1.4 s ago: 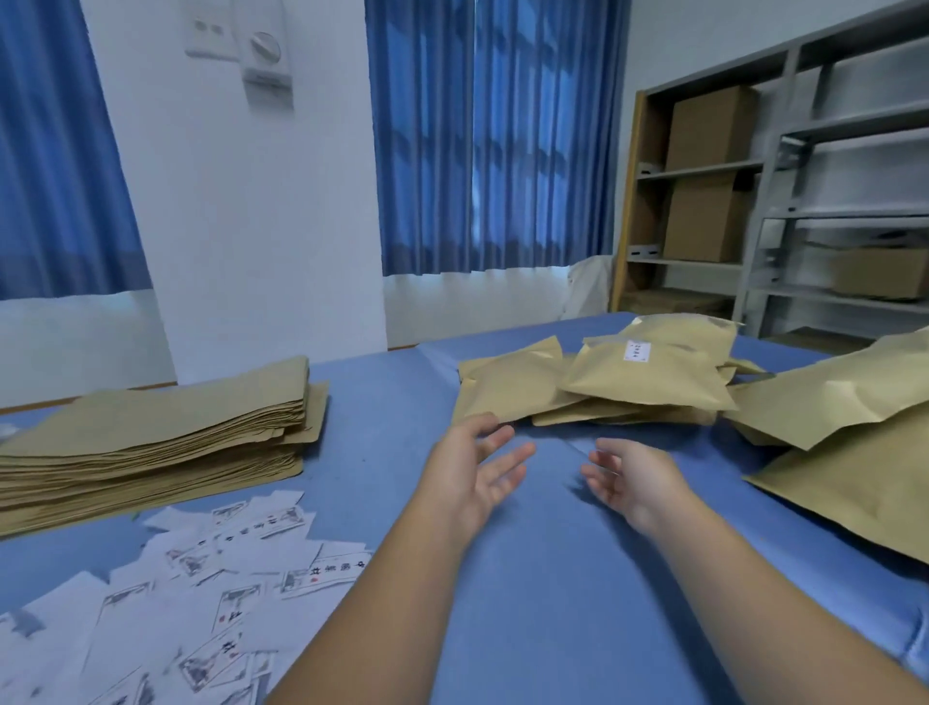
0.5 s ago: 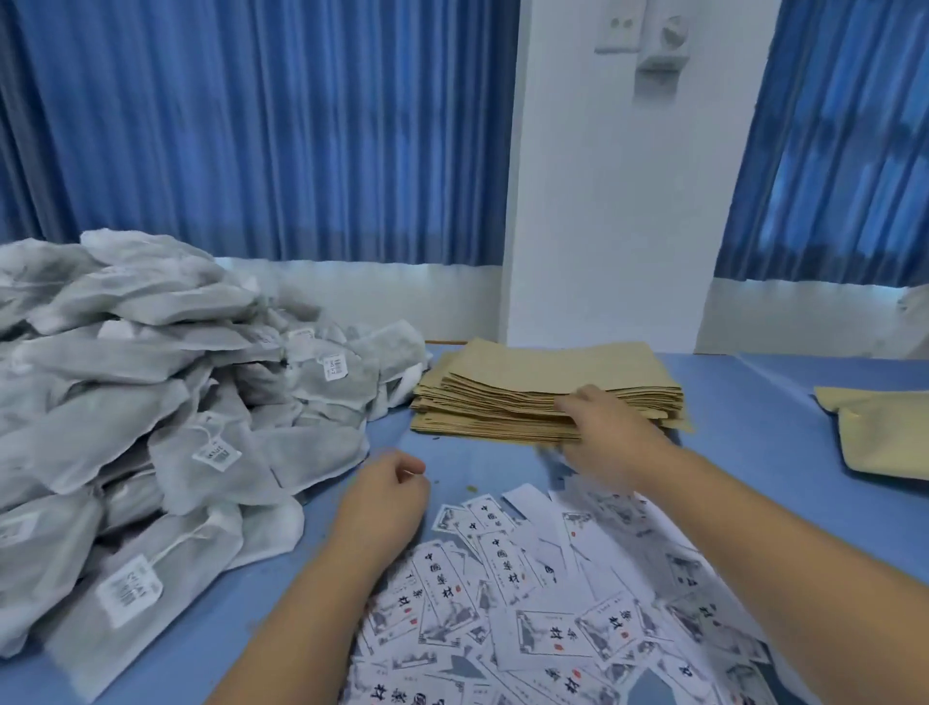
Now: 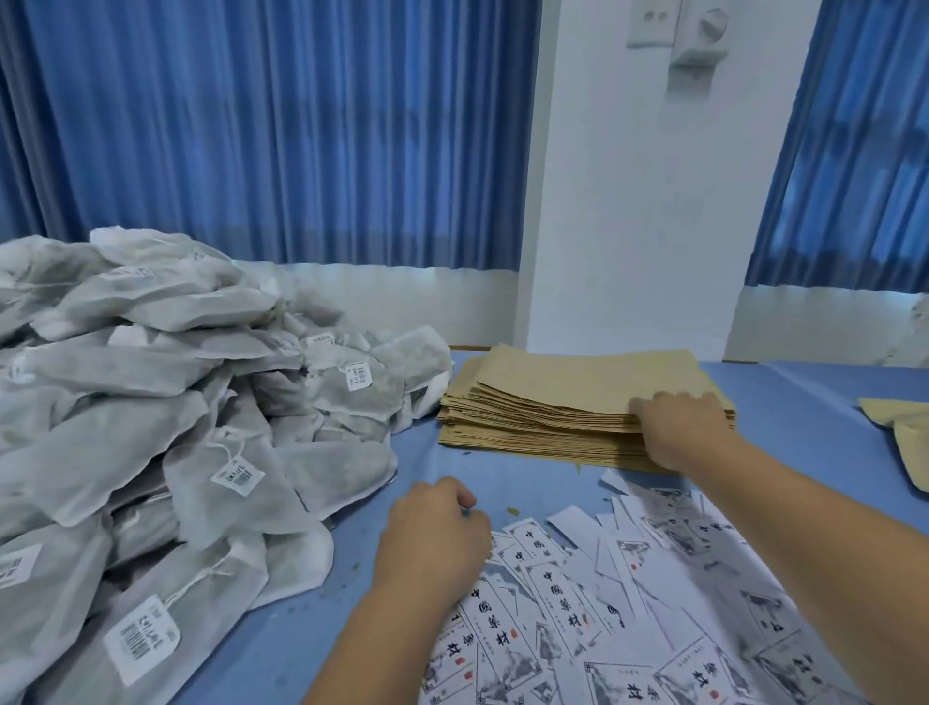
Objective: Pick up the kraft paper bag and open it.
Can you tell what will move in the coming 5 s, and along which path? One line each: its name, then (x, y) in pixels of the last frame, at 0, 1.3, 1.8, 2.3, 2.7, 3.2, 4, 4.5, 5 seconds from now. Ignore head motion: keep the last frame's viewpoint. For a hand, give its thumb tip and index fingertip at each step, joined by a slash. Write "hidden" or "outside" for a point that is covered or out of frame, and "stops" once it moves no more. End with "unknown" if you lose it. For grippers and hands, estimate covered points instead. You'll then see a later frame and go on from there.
kraft paper bag: (595, 378) (679, 478) (770, 588) (787, 600) (787, 599) (785, 594) (805, 596) (791, 608) (712, 587)
left hand: (468, 507)/(475, 495) (546, 509)/(564, 486) (579, 522)/(576, 531) (609, 547)/(605, 553) (614, 555)/(610, 550) (626, 556)/(621, 579) (633, 596)/(638, 601) (602, 571)/(596, 560) (555, 568)/(539, 536)
right hand: (652, 430)/(636, 411) (505, 432)/(513, 442) (576, 500)/(591, 565) (597, 508)/(617, 580) (599, 522)/(587, 568) (588, 536)/(590, 566) (615, 573)/(655, 584) (625, 544)/(695, 569) (639, 480)/(669, 490)

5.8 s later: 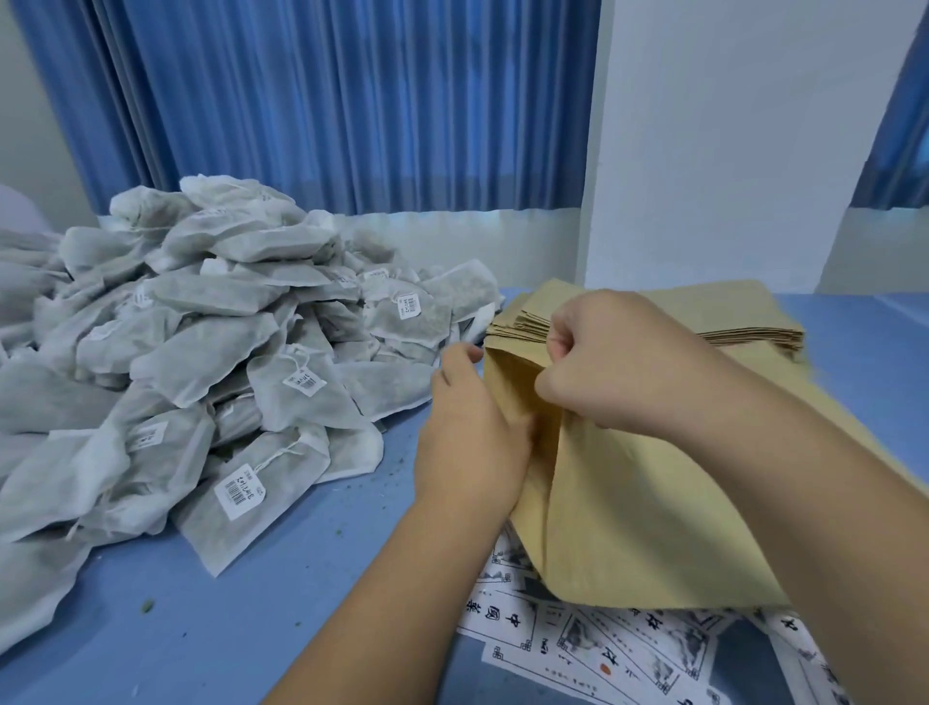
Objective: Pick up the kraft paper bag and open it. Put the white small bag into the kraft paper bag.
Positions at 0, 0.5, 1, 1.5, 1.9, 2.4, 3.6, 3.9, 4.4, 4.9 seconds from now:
kraft paper bag: (682, 472) (657, 462) (674, 457) (670, 460) (684, 456) (699, 447) (721, 448) (734, 436) (715, 447) (721, 449)
bunch of small white bags: (269, 465) (269, 465) (269, 465) (254, 455) (276, 430) (501, 393) (540, 458) (566, 457) (563, 429) (559, 432)
left hand: (537, 390)/(488, 354) (532, 401)/(483, 369) (487, 360)/(479, 370) (296, 459)/(337, 385) (316, 403)/(313, 388) (497, 394)/(519, 333) (551, 379)/(524, 401) (580, 380)/(554, 393) (570, 459)/(591, 445) (525, 440)/(571, 437)
right hand: (568, 370)/(564, 373) (564, 364)/(556, 362) (547, 370)/(535, 362) (549, 382)/(536, 369) (559, 376)/(542, 365) (554, 368)/(552, 369) (562, 375)/(544, 374) (583, 362)/(565, 361) (590, 359)/(571, 355) (581, 350)/(572, 355)

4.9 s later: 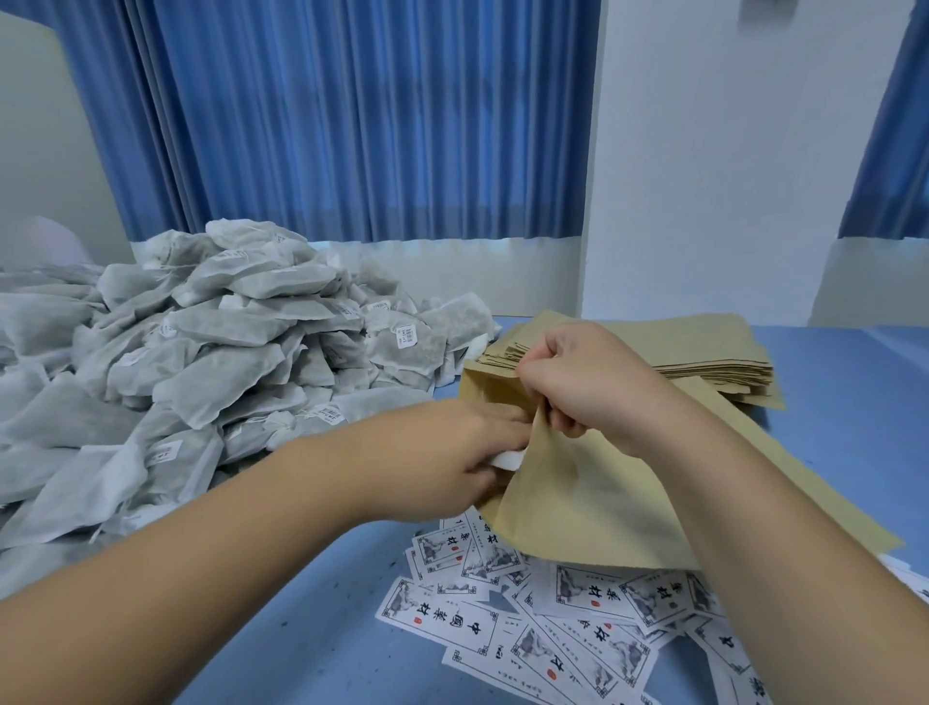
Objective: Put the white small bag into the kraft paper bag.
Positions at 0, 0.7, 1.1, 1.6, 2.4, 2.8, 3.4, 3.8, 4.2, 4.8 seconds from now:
kraft paper bag: (660, 477) (634, 484) (628, 482) (622, 478) (576, 466) (556, 453) (545, 421) (550, 456) (517, 422) (517, 402)
bunch of small white bags: (509, 458) (503, 454) (501, 458) (500, 454) (459, 452) (441, 440) (432, 424) (435, 446) (422, 411) (386, 400)
small white bag: (385, 403) (385, 403) (385, 403) (419, 429) (374, 418) stops
left hand: (488, 464)/(531, 463) (502, 444)/(516, 404) (338, 437)/(380, 404) (446, 373)/(446, 388) (504, 463)/(509, 435) (502, 435)/(517, 422) (455, 383)/(496, 391) (479, 450)/(483, 447) (480, 409)/(502, 416) (488, 442)/(511, 455)
right hand: (543, 385)/(532, 389) (547, 385)/(530, 381) (547, 397)/(527, 396) (550, 394)/(536, 396) (473, 392)/(517, 408) (500, 388)/(519, 411) (485, 387)/(524, 399) (461, 419)/(492, 434) (474, 385)/(501, 390) (437, 383)/(446, 380)

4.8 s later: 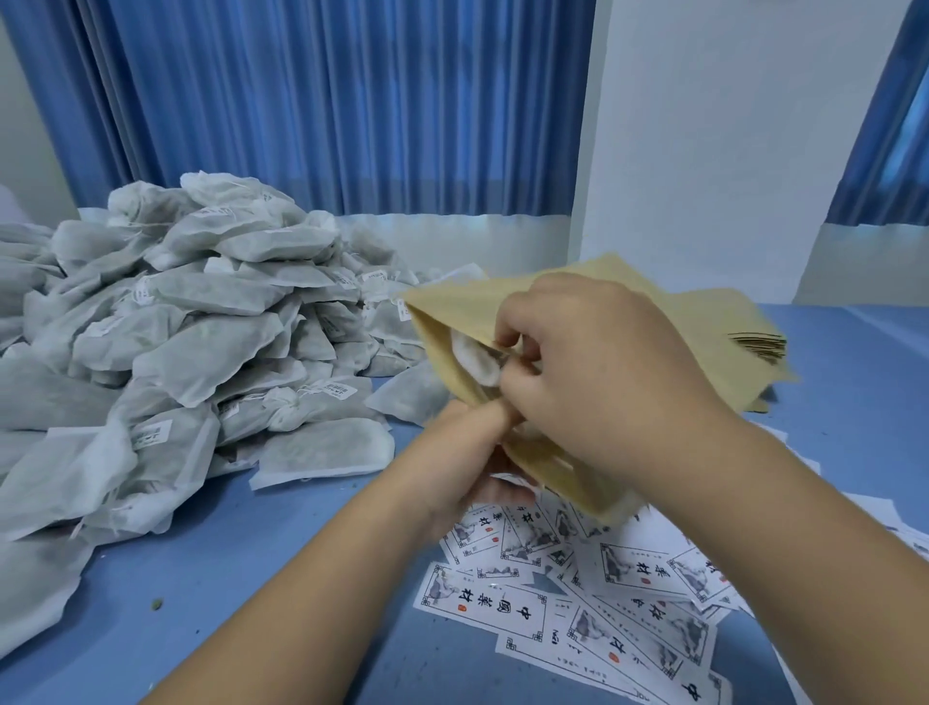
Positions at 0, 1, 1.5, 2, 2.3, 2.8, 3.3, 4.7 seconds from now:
kraft paper bag: (581, 371) (589, 424) (600, 424) (616, 423) (629, 434) (619, 453) (635, 439) (630, 448)
bunch of small white bags: (479, 363) (543, 407) (553, 406) (562, 402) (563, 409) hidden hidden hidden
small white bag: (322, 451) (333, 450) (350, 457) (427, 383) (518, 451) (501, 493) (495, 515) (478, 522)
left hand: (543, 415)/(565, 429) (362, 468)/(382, 388) (371, 454)/(353, 408) (461, 373)/(418, 319) (539, 434)/(544, 407) (511, 451)/(512, 412) (498, 438)/(516, 464) (512, 450)/(524, 432)
right hand: (505, 348)/(497, 348) (545, 355)/(530, 355) (558, 354)/(540, 351) (563, 355)/(547, 350) (557, 363)/(544, 362) (525, 398)/(510, 391) (493, 415)/(492, 411) (490, 511)/(541, 502)

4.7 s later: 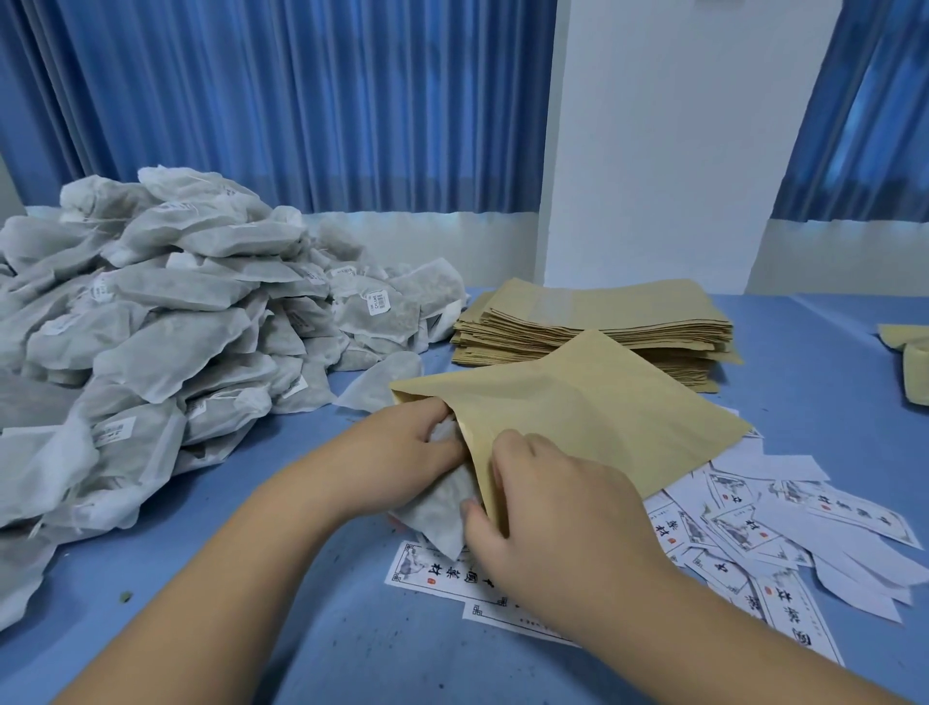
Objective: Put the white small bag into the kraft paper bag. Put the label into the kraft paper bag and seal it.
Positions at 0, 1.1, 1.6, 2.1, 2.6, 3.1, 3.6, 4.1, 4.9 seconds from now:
kraft paper bag: (581, 422) (604, 399) (571, 397) (614, 422) (630, 414) (621, 422) (638, 423) (650, 417) (655, 417)
small white bag: (440, 494) (476, 457) hidden hidden hidden hidden hidden hidden hidden
small white bag: (377, 384) (377, 384) (377, 384) (377, 384) (397, 375) (394, 413) (468, 407) (506, 405) (549, 410)
left hand: (476, 431)/(488, 415) (494, 440)/(477, 447) unknown
right hand: (453, 486)/(500, 475) (485, 447)/(495, 403) (449, 472)/(447, 421) (516, 416)/(523, 413) (537, 406)/(523, 383) (551, 395)/(532, 372) (549, 393)/(536, 373) (545, 397)/(533, 371) (571, 382)/(545, 351)

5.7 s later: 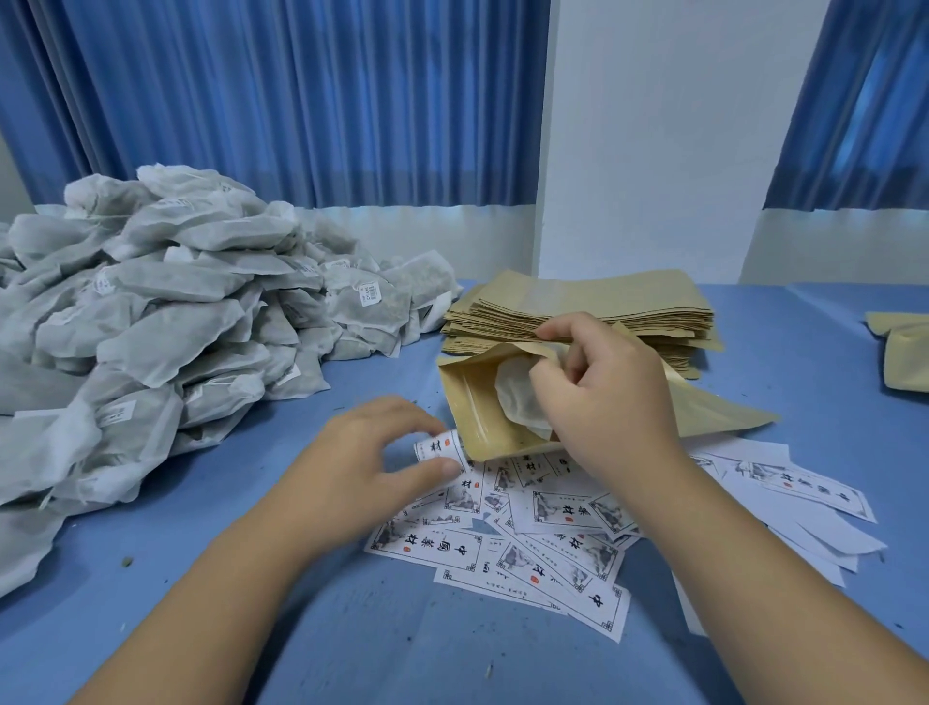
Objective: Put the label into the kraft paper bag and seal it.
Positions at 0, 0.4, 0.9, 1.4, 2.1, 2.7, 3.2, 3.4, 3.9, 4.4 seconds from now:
kraft paper bag: (617, 400) (611, 397) (611, 390) (549, 284) (544, 321) (569, 334) (549, 406) (541, 412) (545, 421) (549, 417)
small white bag: (520, 392) (513, 394) (513, 389) hidden hidden (543, 371) (561, 461) hidden hidden hidden
printed paper label: (438, 452) (487, 437) (522, 445) hidden hidden (577, 395) (560, 484) hidden hidden hidden
left hand: (466, 463)/(454, 439) (499, 432)/(488, 408) (501, 442)/(505, 466) (471, 387)/(477, 410) (546, 396)/(543, 397) (513, 402)/(509, 314) (469, 467)/(513, 400) (513, 496)/(555, 450) (476, 492)/(515, 483) (475, 483)/(508, 483)
right hand: (549, 360)/(528, 336) (539, 366)/(523, 346) (545, 366)/(518, 346) (490, 345)/(453, 327) (567, 328)/(559, 323) (590, 322)/(580, 317) (599, 426)/(586, 414) (599, 503)/(572, 468) (626, 525)/(580, 498) (610, 528)/(571, 511)

